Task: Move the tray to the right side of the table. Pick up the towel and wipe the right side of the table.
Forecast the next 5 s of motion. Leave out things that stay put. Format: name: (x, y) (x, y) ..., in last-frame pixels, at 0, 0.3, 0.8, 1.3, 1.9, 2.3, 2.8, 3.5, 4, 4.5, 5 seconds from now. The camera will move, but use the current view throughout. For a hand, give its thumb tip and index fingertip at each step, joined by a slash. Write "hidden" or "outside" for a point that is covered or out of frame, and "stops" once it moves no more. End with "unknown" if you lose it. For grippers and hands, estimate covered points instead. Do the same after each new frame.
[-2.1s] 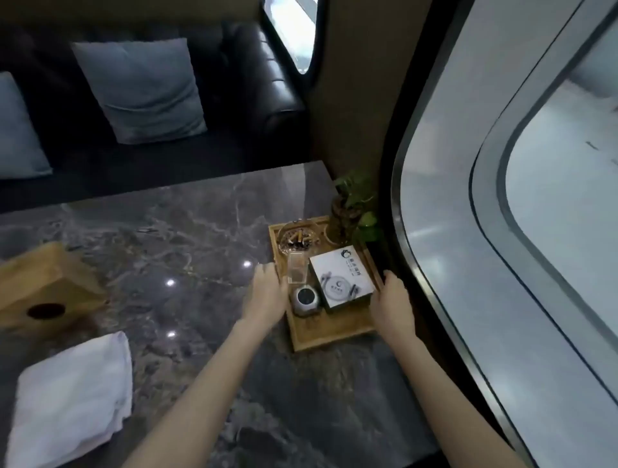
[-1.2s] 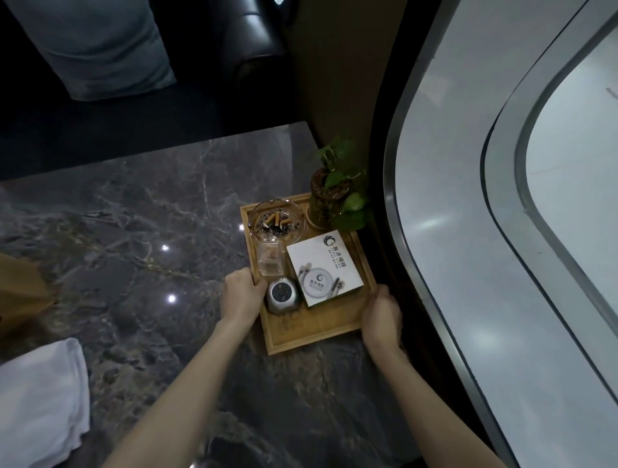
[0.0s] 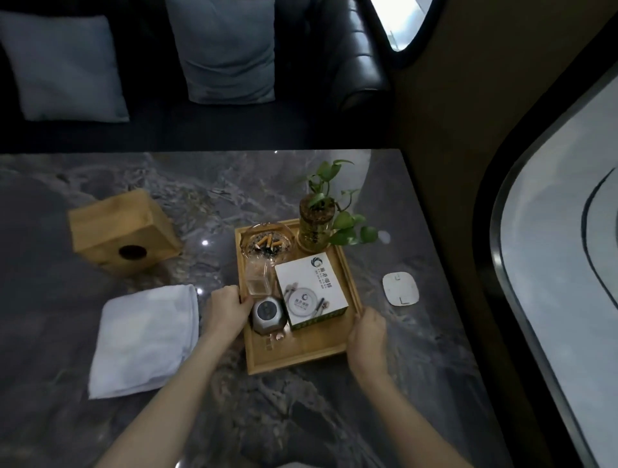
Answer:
wooden tray with plant and small items: (296, 294) (279, 306) (275, 300) stops
folded white towel: (145, 339) (145, 339) (145, 339) (145, 339) (145, 339) (151, 338) (155, 341) (288, 312) (416, 300) (429, 295) (434, 207)
left hand: (252, 294)/(242, 311) (229, 304)/(223, 317) (222, 296)/(218, 307) (182, 300)/(183, 317) (124, 364)/(87, 349) (128, 368)/(103, 354) (123, 364)/(117, 349) (263, 308)/(263, 287) (419, 284)/(422, 272) (394, 296)/(387, 287) (383, 293)/(365, 268)
right hand: (362, 322)/(359, 318) (342, 336)/(340, 332) (333, 330)/(336, 330) (287, 288)/(293, 294) (175, 305)/(179, 279) (179, 311)/(181, 287) (170, 319)/(172, 311) (317, 304)/(318, 304) (443, 301)/(394, 300) (462, 272)/(432, 274) (426, 215)/(424, 219)

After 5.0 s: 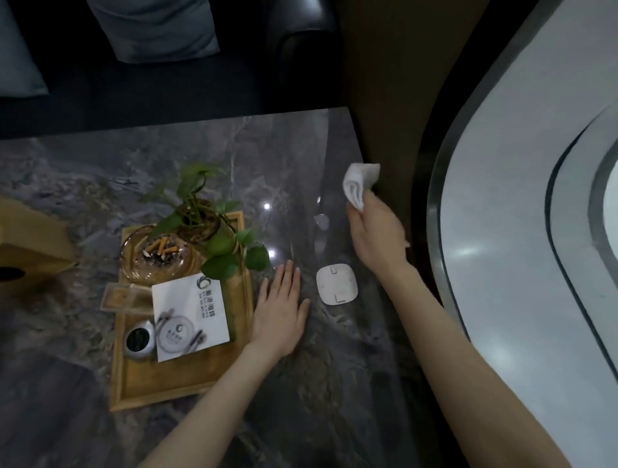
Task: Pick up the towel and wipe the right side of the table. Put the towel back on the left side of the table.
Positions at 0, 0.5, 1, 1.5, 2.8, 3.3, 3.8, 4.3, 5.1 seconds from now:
folded white towel: (364, 189) (331, 232) (331, 216) (328, 192) (305, 234) (317, 276) (329, 319) (183, 377) outside
left hand: (308, 296)/(295, 263) (306, 294)/(295, 265) (303, 298)/(292, 272) (303, 297)/(292, 273) (303, 299)/(293, 270) (296, 322)/(292, 303) (285, 295)/(296, 283) (130, 377)/(151, 341) outside
right hand: (352, 202)/(353, 205) (297, 236)/(309, 219) (296, 233)/(312, 199) (299, 207)/(304, 182) (285, 256)/(280, 236) (304, 289)/(304, 297) (365, 289)/(330, 266) (207, 335)/(198, 341) outside

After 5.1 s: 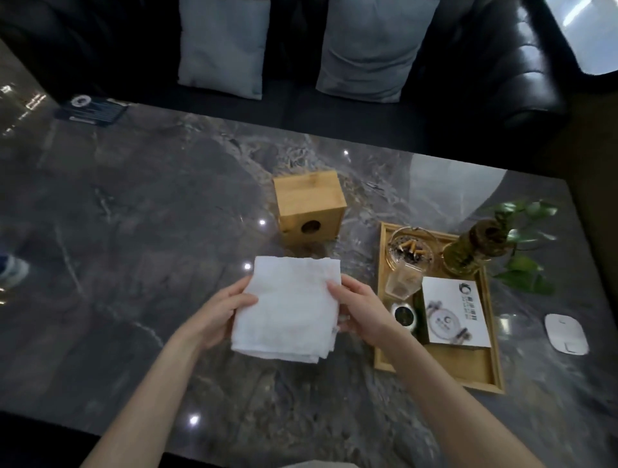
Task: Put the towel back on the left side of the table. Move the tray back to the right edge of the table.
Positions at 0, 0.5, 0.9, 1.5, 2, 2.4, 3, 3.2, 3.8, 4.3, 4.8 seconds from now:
wooden tray with plant and small items: (437, 304) (437, 304) (437, 304) (437, 304) (437, 304) (432, 307) (435, 307) (434, 306) (431, 307) (454, 298) (550, 304)
left hand: (258, 302)/(270, 277) (262, 302)/(251, 283) (259, 326)/(247, 305) (314, 323)/(308, 310) (386, 291)/(381, 286) (387, 293)/(377, 299) (390, 289)/(376, 300) (390, 288)/(378, 297) (387, 286)/(379, 299) (406, 281)/(402, 297) (503, 281)/(493, 297)
right hand: (328, 282)/(319, 278) (322, 284)/(321, 283) (316, 319)/(333, 296) (341, 318)/(338, 303) (512, 327)/(502, 324) (485, 340)/(484, 335) (492, 336)/(497, 344) (492, 339)/(495, 344) (496, 322)/(486, 340) (524, 315)/(514, 330) outside/(617, 337)

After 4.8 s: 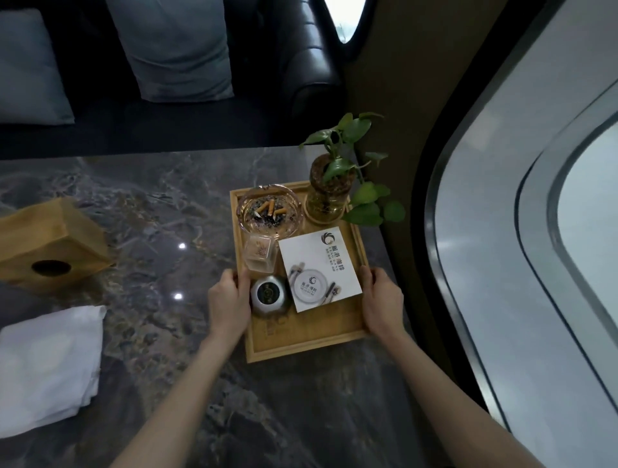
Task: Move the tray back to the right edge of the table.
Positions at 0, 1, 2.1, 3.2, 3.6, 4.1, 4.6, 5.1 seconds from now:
wooden tray with plant and small items: (300, 269) (334, 281) (336, 281) (340, 260) (341, 248) (342, 248) (352, 257) (351, 248)
left hand: (244, 265)/(246, 281) (288, 275)/(287, 291) (298, 312)/(291, 298) (340, 356)/(319, 321) (343, 341)/(327, 302) (345, 341)/(330, 304) (354, 353)/(337, 317) (358, 338)/(343, 298)
right hand: (365, 266)/(364, 279) (391, 281)/(390, 292) (391, 314)/(383, 303) (366, 352)/(372, 313) (361, 328)/(375, 298) (365, 322)/(370, 306) (376, 339)/(382, 303) (375, 327)/(387, 293)

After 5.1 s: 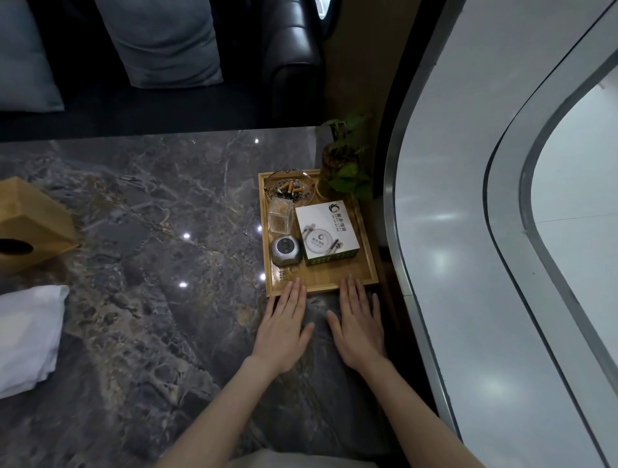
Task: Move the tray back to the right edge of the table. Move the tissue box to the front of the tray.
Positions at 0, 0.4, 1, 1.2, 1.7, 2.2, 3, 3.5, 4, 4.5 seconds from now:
wooden tissue box: (25, 225) (25, 225) (25, 225) (25, 225) (25, 225) (32, 225) (33, 227) (115, 245) (275, 286) (335, 325)
left hand: (313, 321)/(302, 281) (314, 321)/(303, 282) (252, 299)/(252, 295) (165, 294)/(171, 293) outside outside outside (26, 256)/(58, 249) (226, 306)/(236, 291) (309, 346)/(304, 314)
right hand: (331, 310)/(348, 277) (329, 306)/(345, 276) (259, 295)/(269, 300) (187, 293)/(202, 294) outside/(9, 207) (1, 203)/(42, 196) outside (98, 238)/(73, 239) (293, 300)/(291, 284) (365, 349)/(363, 329)

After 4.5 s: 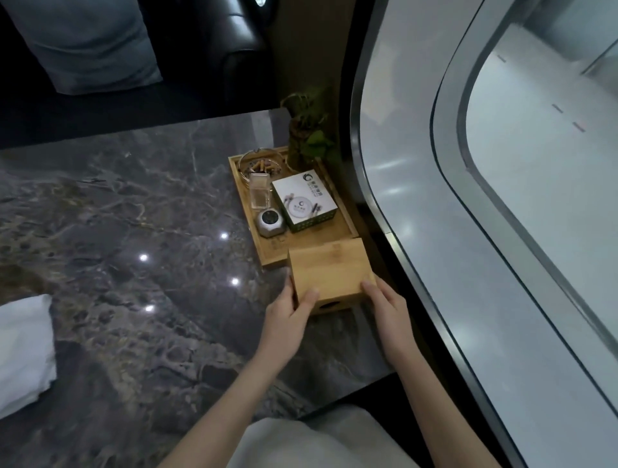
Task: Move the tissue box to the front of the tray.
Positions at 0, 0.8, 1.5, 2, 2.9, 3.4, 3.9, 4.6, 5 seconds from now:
wooden tissue box: (330, 275) (325, 273) (327, 273) (329, 284) stops
left hand: (316, 286)/(303, 266) (323, 294)/(284, 244) (324, 300)/(307, 237) (328, 292)/(307, 239) (311, 253)/(304, 250) (309, 254)/(303, 253) (308, 279)/(296, 246) (308, 315)/(298, 276) (312, 312)/(298, 271)
right hand: (363, 279)/(357, 267) (355, 275)/(365, 250) (344, 297)/(350, 267) (352, 285)/(354, 256) (346, 257)/(341, 255) (345, 258)/(339, 256) (347, 284)/(353, 257) (331, 334)/(345, 298) (326, 330)/(345, 294)

